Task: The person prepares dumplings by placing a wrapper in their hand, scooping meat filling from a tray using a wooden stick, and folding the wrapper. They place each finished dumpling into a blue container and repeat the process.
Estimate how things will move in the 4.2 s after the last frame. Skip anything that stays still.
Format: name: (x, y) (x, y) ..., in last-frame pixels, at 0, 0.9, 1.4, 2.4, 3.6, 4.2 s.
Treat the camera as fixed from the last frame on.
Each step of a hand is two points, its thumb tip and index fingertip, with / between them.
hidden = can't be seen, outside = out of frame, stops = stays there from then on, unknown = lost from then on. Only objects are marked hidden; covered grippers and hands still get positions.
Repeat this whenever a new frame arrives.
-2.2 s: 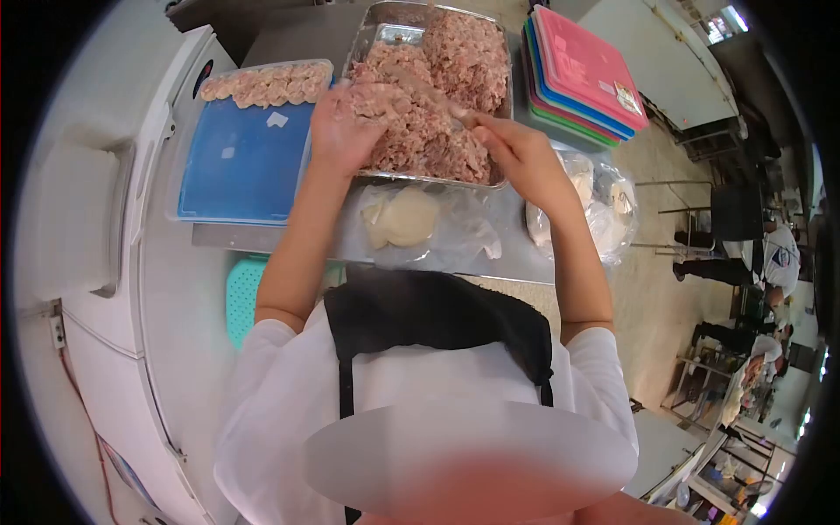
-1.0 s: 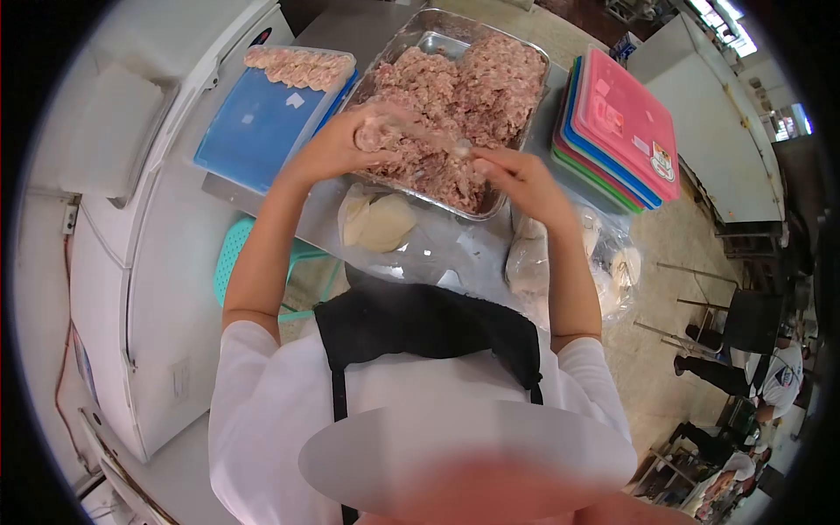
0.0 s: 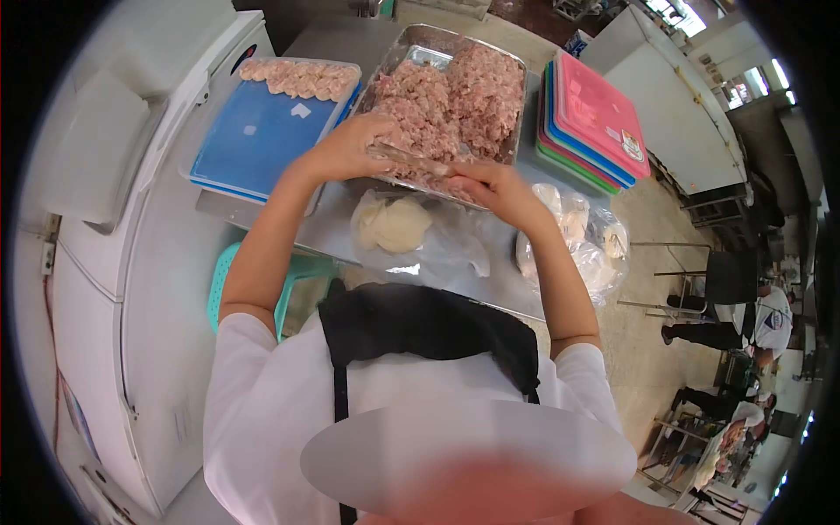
flat wooden stick: (417, 161) (262, 144) (417, 187) (440, 185) (421, 176) (405, 140)
dumpling wrapper with meat filling: (383, 147) (270, 132) (260, 93) (265, 83) stops
dumpling wrapper with meat filling: hidden hidden hidden hidden (392, 209) (370, 214)
left hand: (391, 166)/(400, 136) (261, 158)/(264, 129) (250, 106)/(248, 78) (272, 92)/(265, 70) (385, 190)/(393, 192) (369, 201)/(385, 206)
right hand: (457, 185)/(453, 171) (291, 168)/(296, 155) (415, 213)/(423, 205) (457, 195)/(461, 196) (439, 178)/(444, 184) (415, 149)/(421, 151)

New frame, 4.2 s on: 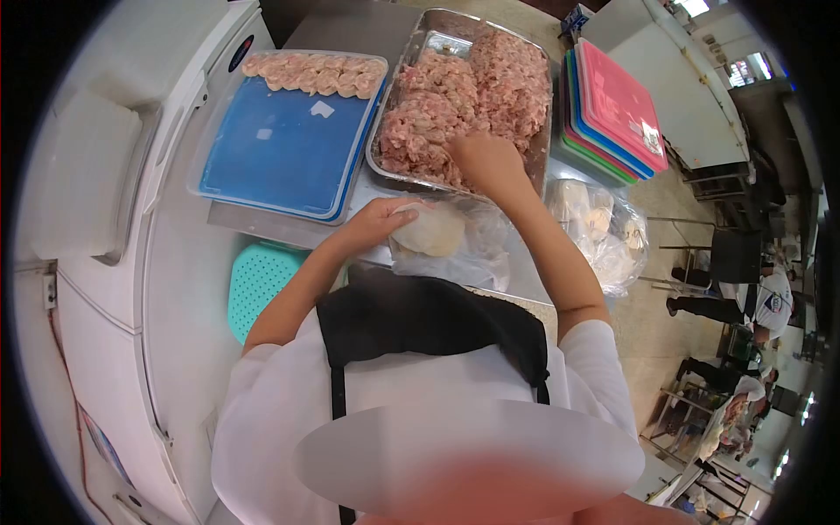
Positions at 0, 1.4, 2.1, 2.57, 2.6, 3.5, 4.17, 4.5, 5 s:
flat wooden stick: (446, 144) (490, 154) (501, 174) (505, 156) (507, 157) (409, 145) (473, 196) (491, 197) (495, 193)
dumpling wrapper with meat filling: (417, 226) (450, 121) (473, 166) (445, 138) (442, 136) (363, 127) (252, 82) (264, 76) hidden
left hand: (417, 214)/(431, 215) (417, 93)/(454, 99) (482, 181)/(498, 157) (461, 155)/(447, 122) (457, 153)/(443, 116) (389, 158)/(380, 130) (258, 88)/(248, 56) (269, 83)/(265, 48) (426, 243)/(434, 223)
right hand: (458, 154)/(463, 156) (528, 188)/(525, 166) (523, 188)/(508, 174) (530, 170)/(524, 159) (536, 170)/(530, 161) (452, 176)/(449, 156) (473, 220)/(474, 211) (494, 209)/(501, 209) (517, 193)/(524, 197)

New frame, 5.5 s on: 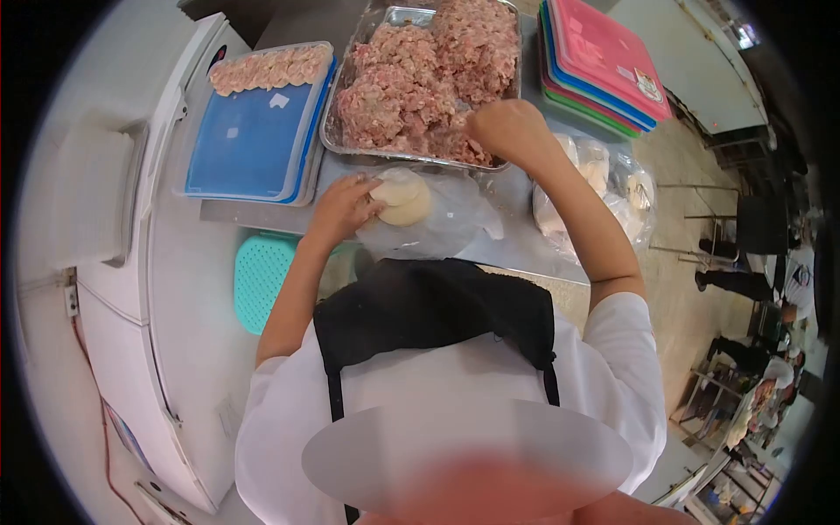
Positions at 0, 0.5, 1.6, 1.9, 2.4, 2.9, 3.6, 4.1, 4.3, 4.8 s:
flat wooden stick: (462, 127) (451, 128) (398, 130) (416, 86) (415, 114) (464, 89) (436, 97) (421, 113) (430, 102) (276, 149)
dumpling wrapper with meat filling: (395, 190) (409, 195) (357, 181) (383, 96) (370, 90) (396, 91) (378, 96) (384, 111) (367, 108) (245, 145)
left hand: (379, 204)/(375, 187) (415, 216)/(407, 188) (361, 178)/(373, 174) (351, 80)/(372, 73) (318, 68)/(374, 63) (390, 76)/(390, 48) (405, 111)/(391, 96) (405, 140)/(410, 95) (386, 132)/(389, 91) (269, 163)/(266, 141)
right hand: (476, 130)/(488, 133) (466, 135)/(481, 138) (410, 133)/(419, 139) (430, 99)/(426, 97) (451, 143)/(451, 127) (491, 101)/(478, 97) (472, 117)/(463, 99) (476, 139)/(464, 120) (475, 127)/(468, 108) (319, 170)/(316, 151)

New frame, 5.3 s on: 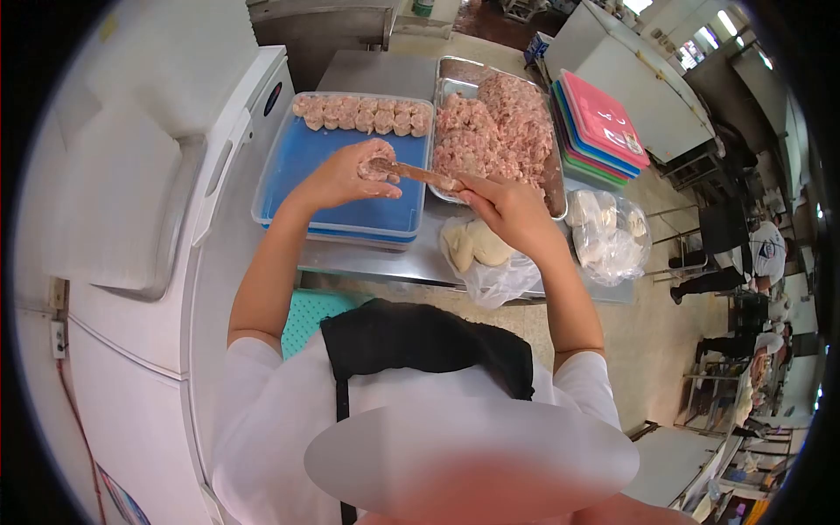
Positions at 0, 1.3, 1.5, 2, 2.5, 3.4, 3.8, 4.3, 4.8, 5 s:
flat wooden stick: (420, 175) (510, 203) (517, 208) (513, 204) (522, 195) (524, 188) (532, 197) (547, 198) (535, 172) (537, 172)
dumpling wrapper with meat filling: (377, 168) (293, 112) (296, 113) (292, 114) hidden hidden hidden hidden hidden hidden
dumpling wrapper with meat filling: hidden hidden hidden hidden (534, 238) (513, 214) (514, 199) (486, 150) (520, 156) (513, 152)
left hand: (396, 194)/(392, 163) (298, 121)/(289, 100) (300, 124)/(296, 110) (295, 124)/(295, 102) (485, 196)/(492, 174) (497, 227)/(489, 222) (486, 193)/(484, 183) (465, 144)/(461, 135) (489, 136)/(505, 134) (473, 128)/(499, 128)
right hand: (468, 198)/(463, 181) (520, 237)/(513, 230) (525, 242)/(519, 233) (522, 232)/(520, 223) (538, 199)/(545, 202) (541, 192)/(541, 194) (544, 198)/(542, 204) (551, 194)/(558, 202) (547, 182)/(537, 185) (558, 194)/(555, 186)

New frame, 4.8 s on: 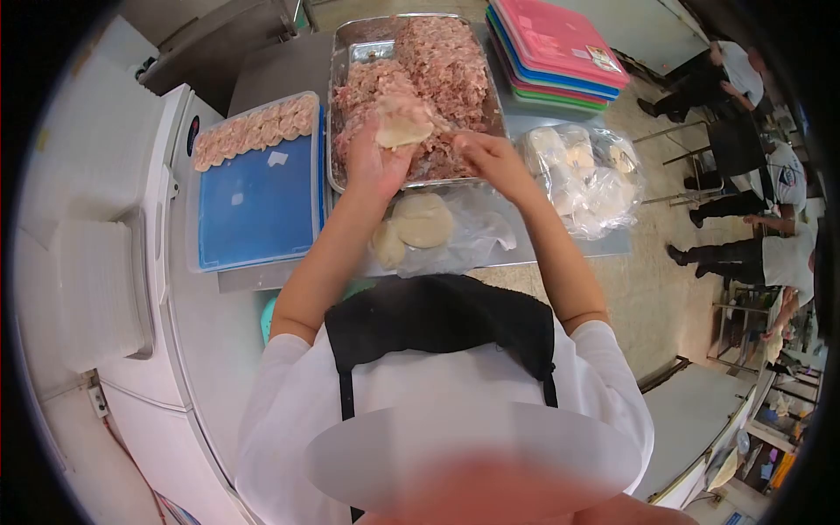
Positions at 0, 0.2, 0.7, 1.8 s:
flat wooden stick: (441, 134) (438, 136) (433, 144) (483, 142)
dumpling wrapper with meat filling: (402, 127) (392, 124) (405, 124) (407, 153)
left hand: (368, 112)/(389, 101) (345, 110)/(384, 95) (350, 109)/(394, 99) (419, 164)/(390, 142)
right hand: (457, 144)/(451, 147) (474, 156)/(471, 145) (481, 159)/(473, 143) (506, 142)/(498, 136)

